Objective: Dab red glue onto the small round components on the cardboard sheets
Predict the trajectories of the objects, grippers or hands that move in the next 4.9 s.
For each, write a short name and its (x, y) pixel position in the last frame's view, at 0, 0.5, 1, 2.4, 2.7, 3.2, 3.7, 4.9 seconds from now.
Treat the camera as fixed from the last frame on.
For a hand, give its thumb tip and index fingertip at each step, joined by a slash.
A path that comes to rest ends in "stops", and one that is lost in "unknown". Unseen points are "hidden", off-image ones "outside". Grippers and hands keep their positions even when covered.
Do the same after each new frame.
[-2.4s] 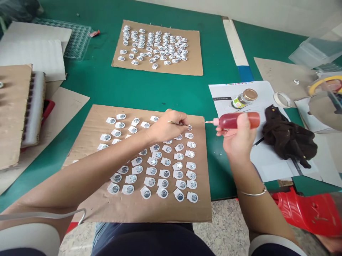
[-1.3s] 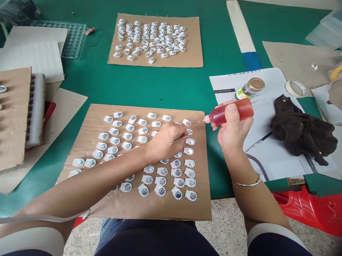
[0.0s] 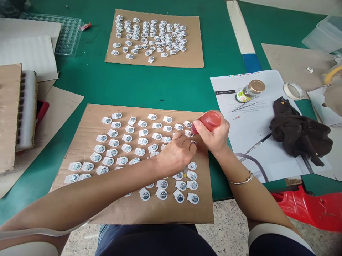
red glue squeeze bottle: (206, 123) (207, 122) (210, 122) (219, 142) (218, 140) (217, 142) (216, 145) (213, 145)
thin metal pick tool: (186, 165) (186, 165) (186, 163) (180, 136) (180, 136) (181, 136) (181, 134) (179, 130)
left hand: (187, 146)/(187, 153) (187, 146)/(188, 153) (186, 146)/(187, 152) (183, 136)/(188, 140) (184, 137)/(188, 141) (184, 137)/(188, 142) (185, 135)/(188, 140) (187, 134)/(188, 138)
right hand: (194, 121)/(204, 123) (196, 120)/(205, 121) (198, 120)/(207, 120) (209, 140)/(218, 133) (208, 139)/(216, 132) (207, 142)/(216, 135) (205, 143)/(215, 136) (201, 144)/(210, 137)

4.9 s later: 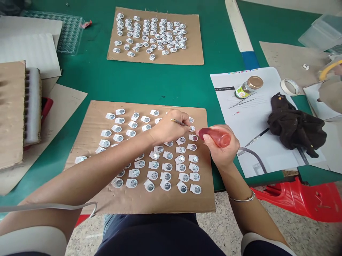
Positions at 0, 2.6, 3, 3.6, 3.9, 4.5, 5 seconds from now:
red glue squeeze bottle: (214, 137) (242, 114) (227, 102) (234, 111) (244, 115) (238, 121) (214, 133)
thin metal pick tool: (181, 124) hidden hidden (182, 160) (183, 156) (188, 157) (193, 181)
right hand: (203, 137)/(211, 129) (255, 106)/(240, 108) (241, 93)/(221, 103) (248, 99)/(231, 108) (260, 104)/(239, 112) (245, 114)/(229, 120) (201, 133)/(206, 134)

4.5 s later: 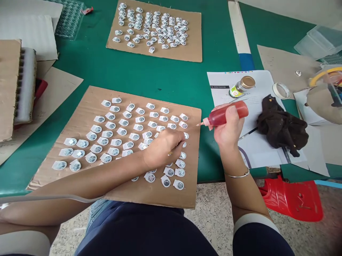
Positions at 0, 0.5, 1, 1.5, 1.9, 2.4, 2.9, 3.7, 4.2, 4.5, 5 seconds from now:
red glue squeeze bottle: (225, 114) (202, 125) (200, 125) (201, 125) (201, 124) (203, 123) (204, 123) (215, 131) (211, 154) (209, 153) (208, 151)
thin metal pick tool: (176, 146) (180, 169) (179, 170) (179, 170) (179, 170) (179, 169) (178, 168) (176, 138) (176, 124) stops
left hand: (180, 142)/(181, 147) (183, 149)/(182, 154) (183, 149)/(181, 155) (183, 149)/(181, 155) (182, 149)/(181, 155) (182, 148)/(181, 154) (181, 148)/(182, 153) (180, 139)/(182, 143) (183, 133)/(182, 132) stops
right hand: (231, 107)/(217, 113) (190, 124)/(195, 126) (188, 125)/(194, 125) (189, 124)/(194, 126) (190, 123)/(194, 126) (192, 121)/(196, 125) (193, 122)/(197, 125) (199, 132)/(206, 128) (199, 149)/(211, 146) (198, 148)/(209, 145) (197, 147)/(208, 143)

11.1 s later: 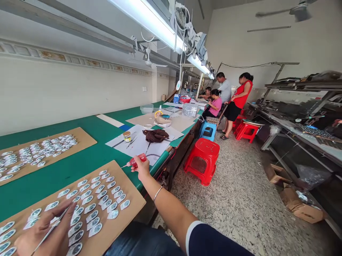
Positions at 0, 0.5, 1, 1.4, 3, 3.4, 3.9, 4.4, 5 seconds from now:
red glue squeeze bottle: (137, 160) (136, 162) (135, 161) (141, 164) (143, 168) (135, 160) (123, 154) (125, 152) (119, 160)
thin metal pick tool: hidden hidden (51, 234) (56, 233) (74, 249) (89, 210) (103, 199) (103, 199) (111, 202)
right hand: (136, 155)/(135, 159) (137, 156)/(135, 159) (135, 157)/(133, 161) (140, 159)/(140, 163) (143, 161)/(139, 168) (134, 156)/(133, 160) (122, 149)/(120, 153) (125, 149)/(122, 153) (115, 159)/(117, 160)

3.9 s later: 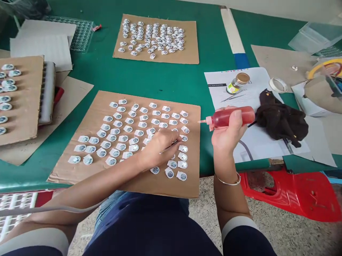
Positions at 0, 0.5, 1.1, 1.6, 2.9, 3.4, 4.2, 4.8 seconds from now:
red glue squeeze bottle: (230, 118) (236, 119) (216, 121) (199, 126) (198, 125) (200, 124) (216, 133) (210, 149)
thin metal pick tool: (170, 146) (171, 149) (174, 157) (178, 172) (178, 173) (177, 172) (177, 146) (173, 140)
left hand: (180, 142)/(182, 144) (181, 144)/(182, 146) (180, 147)/(179, 153) (183, 151)/(182, 155) (182, 150)/(182, 154) (182, 151)/(181, 155) (180, 144)/(181, 148) (178, 140)/(181, 144)
right hand: (240, 110)/(227, 111) (243, 113)/(230, 113) (215, 117)/(212, 115) (186, 126)/(193, 125) (185, 124)/(193, 123) (188, 122)/(196, 123) (203, 130)/(209, 127) (201, 145)/(209, 142)

